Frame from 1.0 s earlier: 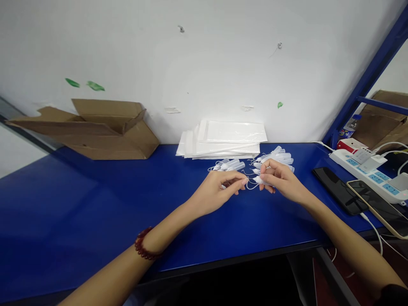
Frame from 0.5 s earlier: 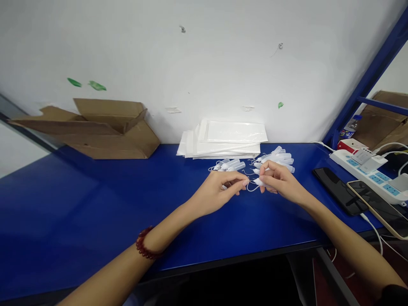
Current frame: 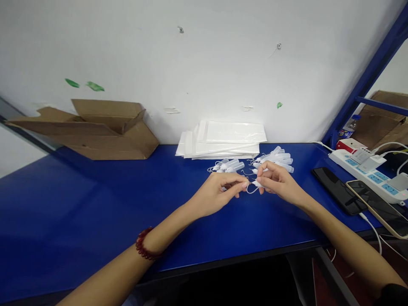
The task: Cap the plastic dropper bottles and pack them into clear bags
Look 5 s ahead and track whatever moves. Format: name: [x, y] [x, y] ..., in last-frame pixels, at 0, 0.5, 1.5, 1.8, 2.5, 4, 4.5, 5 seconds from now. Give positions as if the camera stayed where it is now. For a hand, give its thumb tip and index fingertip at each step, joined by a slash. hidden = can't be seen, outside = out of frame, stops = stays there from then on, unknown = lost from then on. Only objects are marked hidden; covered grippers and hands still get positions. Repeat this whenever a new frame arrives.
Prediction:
translucent dropper bottle with white tethered cap: [261, 184] [261, 184] [255, 173] [254, 175] [254, 173] [233, 164] hidden hidden
left hand: [248, 184]/[251, 191] [246, 185]/[249, 193] [246, 176]/[243, 188] [244, 177]/[242, 188] [240, 174]/[236, 183] [223, 167]/[222, 173] [237, 177]/[241, 180] [246, 183]/[248, 187]
right hand: [255, 179]/[259, 178] [254, 180]/[258, 177] [260, 169]/[258, 172] [257, 171]/[258, 175] [256, 173]/[254, 172] [264, 182]/[262, 179] [262, 176]/[261, 180] [259, 171]/[268, 184]

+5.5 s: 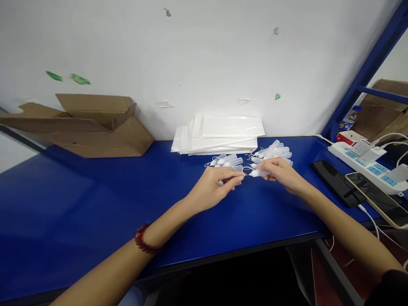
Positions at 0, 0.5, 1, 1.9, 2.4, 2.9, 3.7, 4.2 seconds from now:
translucent dropper bottle with white tethered cap: [261, 173] [258, 173] [257, 175] [258, 181] [256, 174] [235, 175] stops
left hand: [243, 178]/[246, 183] [243, 176]/[246, 184] [244, 179]/[247, 185] [246, 183]/[246, 193] [242, 179]/[241, 185] [225, 176]/[217, 188] [225, 167]/[216, 184] [235, 168]/[228, 183]
right hand: [258, 166]/[265, 179] [254, 165]/[262, 177] [253, 166]/[254, 176] [254, 171]/[257, 183] [255, 163]/[255, 169] [262, 168]/[258, 167] [259, 174]/[256, 169] [261, 168]/[260, 163]

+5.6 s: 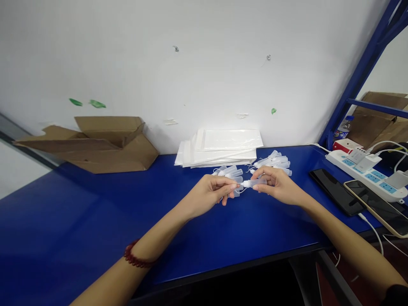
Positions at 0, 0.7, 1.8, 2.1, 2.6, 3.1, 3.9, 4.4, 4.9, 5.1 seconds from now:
translucent dropper bottle with white tethered cap: [254, 183] [254, 185] [254, 184] [257, 188] [234, 170] [232, 173] hidden hidden hidden hidden
left hand: [241, 187]/[240, 193] [244, 192]/[239, 202] [242, 189]/[241, 197] [245, 195]/[243, 204] [226, 172]/[222, 178] [225, 171]/[223, 173] [237, 178]/[232, 190] [240, 179]/[235, 190] stops
right hand: [252, 187]/[252, 182] [253, 188]/[250, 186] [252, 187]/[251, 184] [252, 193]/[253, 188] [256, 180]/[254, 175] [260, 175]/[255, 173] [256, 180]/[255, 177] stops

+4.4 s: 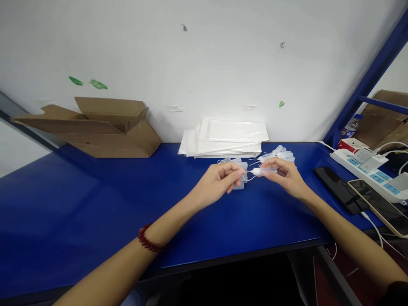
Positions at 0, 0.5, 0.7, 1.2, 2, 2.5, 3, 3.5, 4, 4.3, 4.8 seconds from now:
translucent dropper bottle with white tethered cap: [265, 171] [264, 172] [264, 172] [265, 170] [265, 170] [263, 173] [260, 178] [258, 180] [260, 179] [260, 181] [259, 176]
left hand: [247, 171]/[242, 182] [247, 171]/[241, 183] [247, 171]/[241, 183] [247, 172]/[241, 183] [248, 172]/[241, 183] [247, 175]/[240, 186] [248, 176]/[242, 187] [246, 176]/[241, 189] [247, 178]/[241, 190] [247, 182]/[242, 194] [243, 171]/[237, 187]
right hand: [262, 173]/[261, 170] [262, 173]/[261, 170] [261, 173]/[260, 170] [261, 172]/[260, 170] [261, 172]/[260, 170] [259, 176]/[257, 173] [255, 181]/[254, 178] [252, 183]/[252, 179] [254, 182]/[253, 178] [253, 184]/[253, 181] [254, 180]/[254, 176]

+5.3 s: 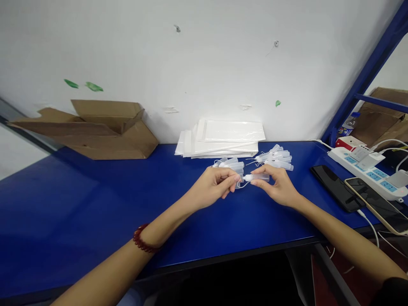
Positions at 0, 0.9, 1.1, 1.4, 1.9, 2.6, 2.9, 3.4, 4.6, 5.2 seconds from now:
translucent dropper bottle with white tethered cap: [256, 178] [227, 142] [233, 158] [234, 160] [234, 160] hidden hidden hidden hidden hidden
translucent dropper bottle with white tethered cap: hidden hidden hidden hidden [267, 159] [266, 160] [261, 173] [259, 178] stops
left hand: [243, 177]/[233, 191] [212, 146]/[213, 155] [221, 157]/[220, 164] [221, 157]/[220, 162] [224, 158]/[224, 159] [233, 166]/[235, 167] [239, 169]/[241, 168] [242, 174]/[242, 178] [247, 177]/[242, 187] [240, 169]/[240, 179]
right hand: [250, 180]/[250, 176] [265, 163]/[263, 164] [268, 167]/[266, 167] [268, 169]/[265, 167] [269, 167]/[267, 163] [268, 166]/[264, 159] [259, 175]/[255, 172] [256, 180]/[251, 176] [254, 183]/[248, 181] [253, 182]/[246, 179]

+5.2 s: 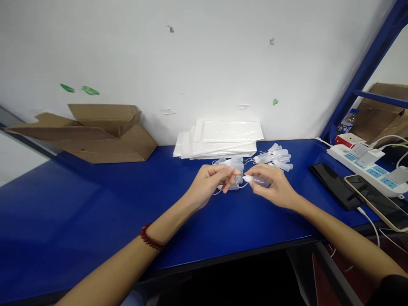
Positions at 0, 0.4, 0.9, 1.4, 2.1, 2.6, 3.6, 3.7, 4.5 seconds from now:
translucent dropper bottle with white tethered cap: [256, 179] [257, 183] [255, 179] [225, 154] [227, 157] hidden hidden hidden hidden
left hand: [238, 169]/[238, 180] [244, 179]/[242, 185] [236, 172]/[238, 181] [214, 155]/[213, 162] [210, 156]/[210, 153] [234, 170]/[236, 165] [239, 170]/[239, 178] [240, 170]/[239, 179] [242, 173]/[242, 182]
right hand: [252, 182]/[244, 179] [253, 185]/[243, 182] [250, 184]/[242, 179] [256, 174]/[250, 163] [256, 181]/[256, 180] [257, 169]/[260, 165] [255, 174]/[257, 170] stops

